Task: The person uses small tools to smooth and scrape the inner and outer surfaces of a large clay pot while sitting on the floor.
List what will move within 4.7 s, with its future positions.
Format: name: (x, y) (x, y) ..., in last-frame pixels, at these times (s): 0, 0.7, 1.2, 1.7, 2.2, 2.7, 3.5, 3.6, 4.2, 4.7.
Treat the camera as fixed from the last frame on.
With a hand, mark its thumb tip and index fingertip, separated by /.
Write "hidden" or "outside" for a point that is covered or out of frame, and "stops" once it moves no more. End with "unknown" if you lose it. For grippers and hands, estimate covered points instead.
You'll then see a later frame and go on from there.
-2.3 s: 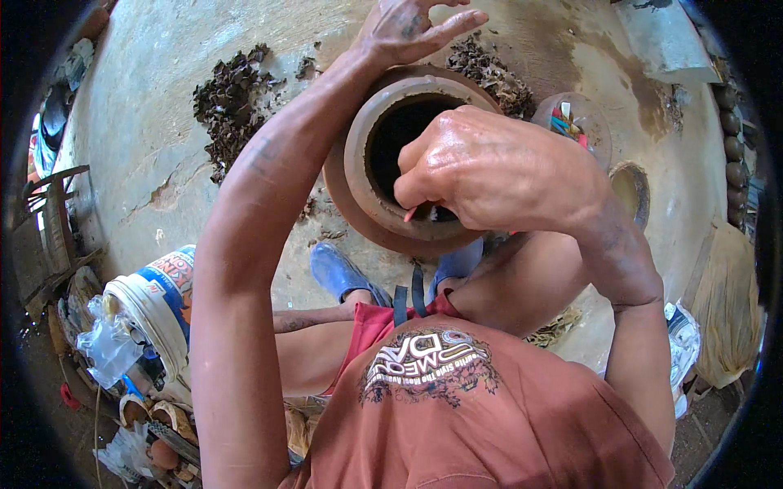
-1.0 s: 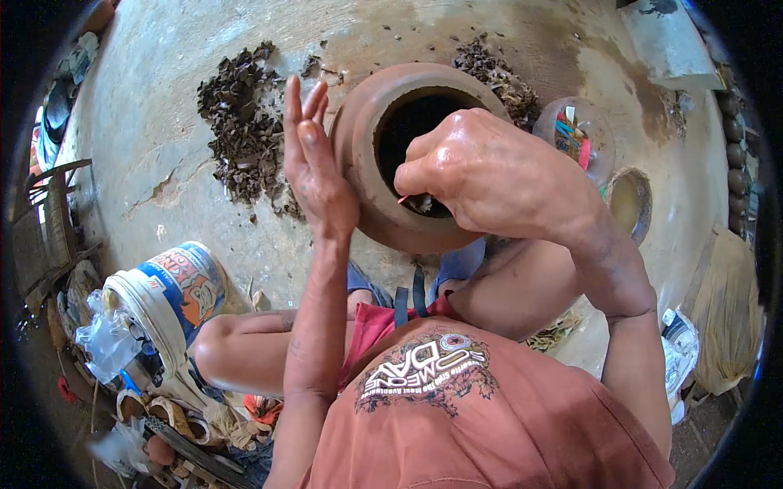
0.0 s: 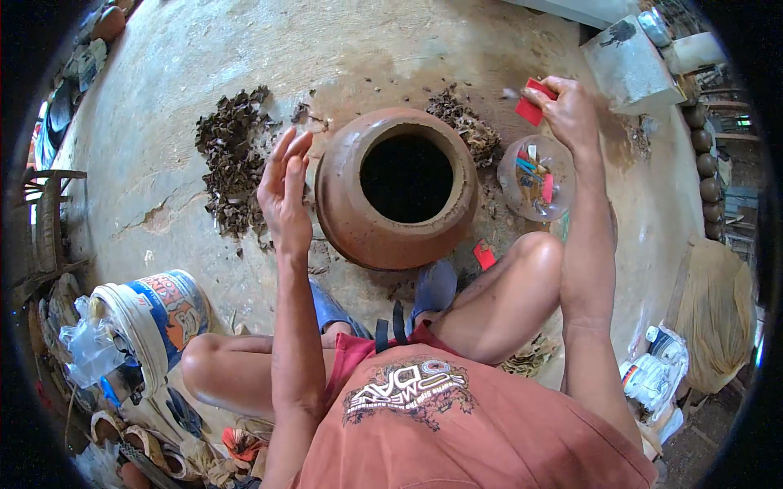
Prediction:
large brown clay pot: (398, 187) (398, 187) (398, 187) (398, 187) (398, 187) (398, 187) (462, 133) stops
black pottery wheel: hidden (410, 233) (410, 233) (410, 233) (410, 233) (410, 233) (362, 215) (366, 212) (364, 212) (358, 219)
short red plastic scraper: (536, 101) (623, 246) (496, 288) (500, 292) (496, 290) hidden hidden hidden hidden hidden
dark metal scraping blade: hidden hidden (468, 288) (468, 288) (463, 290) (585, 325) (355, 267) (355, 260) (360, 243) (361, 239)
left hand: (292, 154)/(290, 128) (304, 215)/(292, 209) (341, 374)/(339, 365) (338, 380)/(336, 376) (390, 288)/(395, 294) (479, 345)/(503, 300) (368, 233)/(362, 235) (383, 240)/(376, 242) (373, 241)/(373, 241) (333, 204)/(335, 207)
right hand: (524, 89)/(534, 89) (623, 244)/(633, 237) (498, 289)/(505, 280) (502, 290)/(513, 283) (473, 306)/(480, 292) (583, 340)/(589, 321) (384, 283)/(383, 262) (379, 272)/(377, 252) (374, 251)/(373, 232) (390, 252)/(383, 235)

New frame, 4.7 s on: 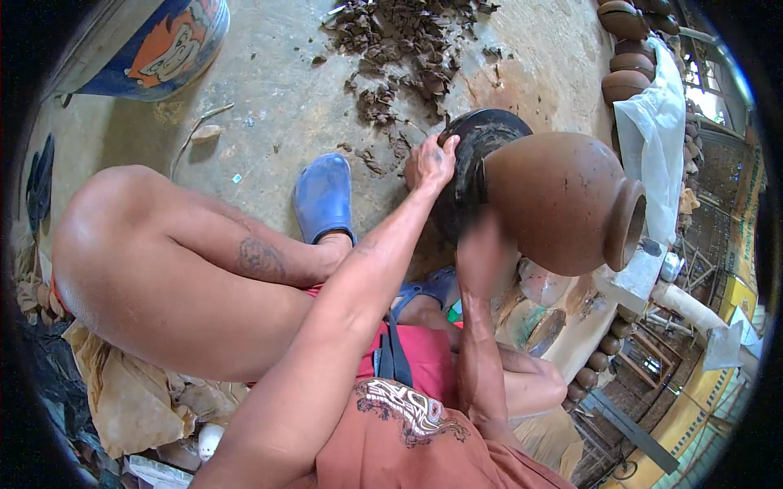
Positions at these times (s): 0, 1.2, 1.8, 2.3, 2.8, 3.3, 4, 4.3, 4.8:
dark metal scraping blade: (482, 196) (480, 234) (477, 222) (461, 217) (451, 195) (463, 230) (481, 208) (484, 214) (479, 217)
left hand: (456, 139)/(438, 139) (492, 112)/(473, 108) (456, 111)/(453, 113) (439, 135)/(442, 131) (435, 141)/(446, 140) (459, 75)/(439, 64) (449, 197)/(418, 178) (449, 198)/(415, 179) (449, 187)/(417, 164)
right hand: (478, 227)/(487, 211) (473, 252)/(484, 236) (461, 247)/(472, 227) (456, 239)/(466, 218) (445, 221)/(454, 202) (459, 250)/(467, 227) (470, 226)/(482, 210) (476, 234)/(485, 219) (470, 240)/(481, 224)

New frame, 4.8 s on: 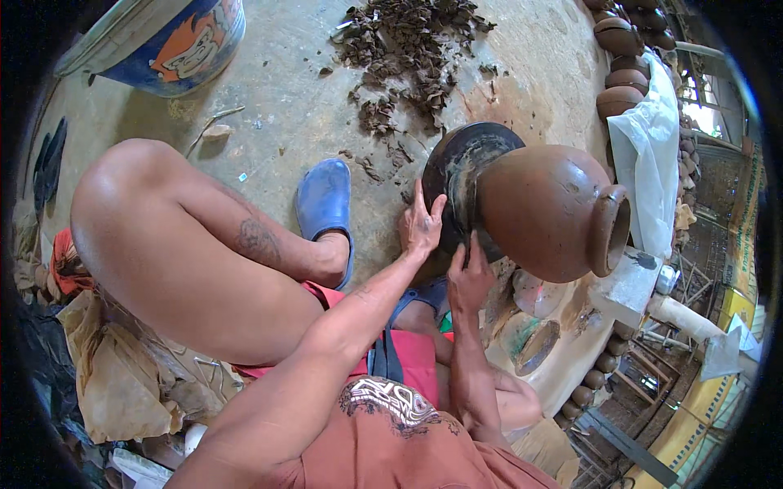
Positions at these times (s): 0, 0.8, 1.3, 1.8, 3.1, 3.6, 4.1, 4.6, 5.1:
large brown clay pot: (553, 213) (555, 215) (550, 214) (552, 215) (547, 196) stops
black pottery wheel: (460, 183) (464, 188) (461, 190) (459, 186) (467, 222) stops
dark metal scraping blade: (472, 225) (481, 235) (468, 241) (451, 211) (433, 321) stops
dark gray sponge pad: hidden hidden hidden hidden (457, 364) (448, 360) (527, 347) (519, 334) (530, 348)
left hand: (445, 196)/(414, 174) (448, 175)/(419, 154) (455, 154)/(433, 137) (435, 171)/(422, 161) (373, 95)/(368, 83) (407, 100)/(401, 89) (438, 121)/(429, 111) (445, 121)/(433, 113) (441, 117)/(427, 112)
right hand: (463, 247)/(474, 232) (474, 252)/(480, 241) (464, 256)/(472, 243) (446, 226)/(457, 211) (428, 335)/(437, 330) (438, 356)/(465, 354) (523, 351)/(533, 338) (516, 336)/(516, 334) (531, 342)/(527, 348)

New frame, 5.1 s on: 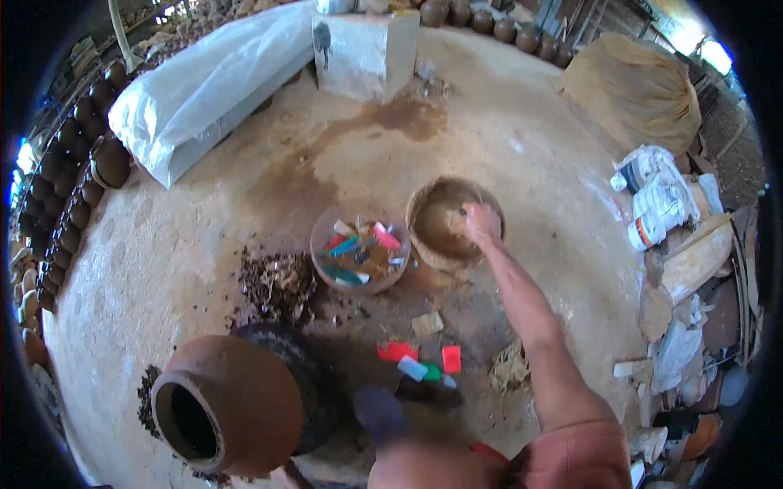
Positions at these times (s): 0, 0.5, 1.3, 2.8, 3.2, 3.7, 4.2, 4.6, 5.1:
large brown clay pot: (228, 406) (229, 405) (232, 401) (228, 410) (222, 416) (223, 417) (227, 412) (226, 412) (205, 422)
black pottery wheel: (313, 383) (319, 370) (330, 418) (331, 424) (325, 433) (317, 435) (327, 425) (325, 419) (286, 398)
dark gray sponge pad: (464, 214) (408, 172) (164, 376) (218, 364) (226, 375) (245, 385) (264, 382) (280, 375) (272, 375)
left hand: (238, 404)/(241, 405) (242, 425)/(250, 423) (299, 435)/(312, 429) (268, 438)/(284, 427) (280, 433)/(292, 425) (263, 435)/(266, 428) (265, 440)/(274, 431) (266, 439)/(272, 430) (260, 453)/(259, 443)
right hand: (455, 215)/(465, 213) (415, 156)/(409, 130) (195, 374)/(149, 354) (232, 366)/(205, 328) (249, 371)/(215, 338) (273, 396)/(236, 360) (288, 392)/(263, 363) (302, 389)/(289, 360) (290, 390)/(280, 360)

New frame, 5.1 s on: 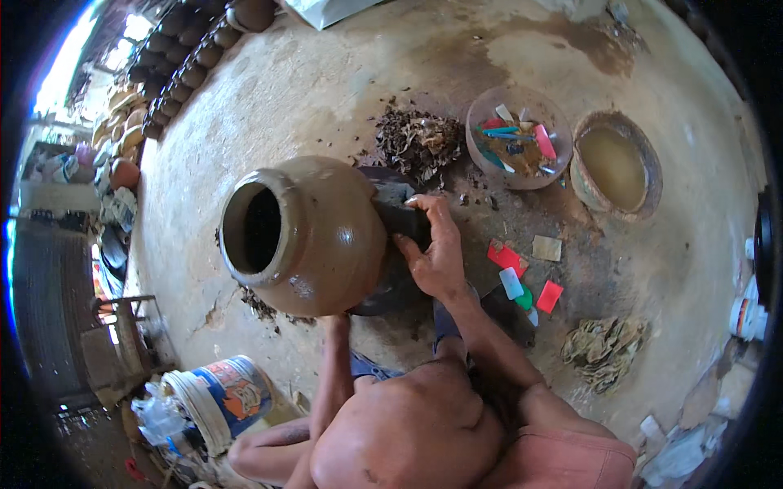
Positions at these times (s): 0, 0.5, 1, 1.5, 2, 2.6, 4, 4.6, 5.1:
large brown clay pot: (303, 236) (336, 232) (343, 227) (336, 236) (327, 238) (331, 232) stops
black pottery wheel: (394, 251) (419, 250) (424, 241) (416, 245) (411, 228) (420, 224) (423, 245) (428, 235) (428, 235)
dark gray sponge pad: (400, 214) (437, 215) (432, 222) (428, 220) (422, 226) (430, 227) (604, 309) (616, 308) (616, 308)
long clay-stained red scraper: (507, 258) (507, 258) (507, 258) (507, 258) (507, 258) (507, 258) (507, 258) (518, 259) (527, 241)
left hand: (337, 292)/(341, 283) (330, 290)/(340, 282) (343, 286)/(347, 278) (354, 298)/(363, 292) (369, 303)/(375, 297) (395, 304)/(415, 304) (336, 284)/(335, 274) (338, 290)/(345, 284) (353, 301)/(359, 294)
right hand: (408, 238)/(415, 204) (415, 247)/(420, 212) (418, 251)/(423, 220) (426, 250)/(433, 223) (420, 240)/(430, 222) (426, 246)/(437, 226) (595, 317)/(615, 299) (520, 272)/(529, 259) (539, 247)/(529, 240)

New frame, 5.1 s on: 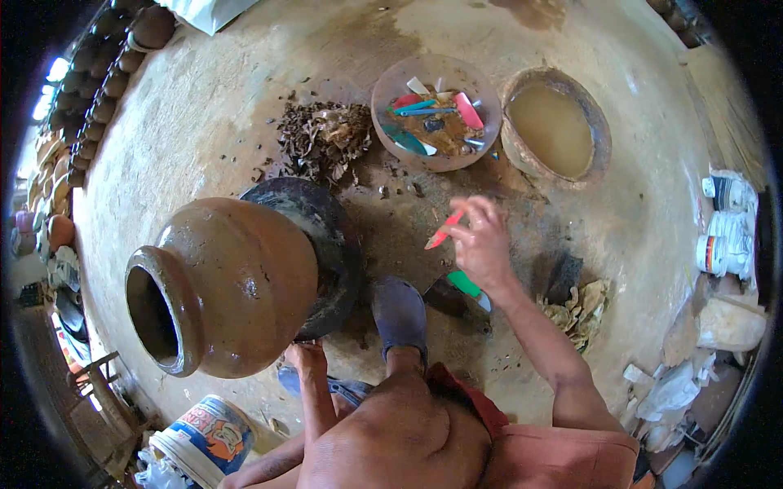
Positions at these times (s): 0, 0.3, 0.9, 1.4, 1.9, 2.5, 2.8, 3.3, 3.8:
large brown clay pot: (224, 287) (224, 287) (224, 287) (224, 287) (224, 287) (228, 282) (229, 281) (225, 280) (243, 279)
black pottery wheel: (327, 254) (327, 254) (327, 254) (327, 254) (327, 254) (332, 272) (327, 276) (325, 280) (333, 277)
long clay-stained red scraper: (445, 229) (439, 122) (430, 121) (453, 98) (443, 90) (307, 211) (312, 222) (303, 232) (321, 231)
left hand: (279, 329)/(284, 318) (287, 332)/(290, 322) (301, 331)/(295, 321) (277, 327)/(282, 320) (243, 322)/(249, 314) (247, 312)/(257, 303) (289, 327)/(300, 321) (288, 325)/(298, 321) (296, 320)/(317, 314)
right hand: (461, 232)/(448, 226) (459, 127)/(447, 118) (444, 118)/(444, 118) (450, 107)/(456, 104) (440, 99)/(450, 90) (319, 227)/(312, 210) (324, 237)/(310, 220) (319, 252)/(307, 229) (334, 252)/(325, 232)

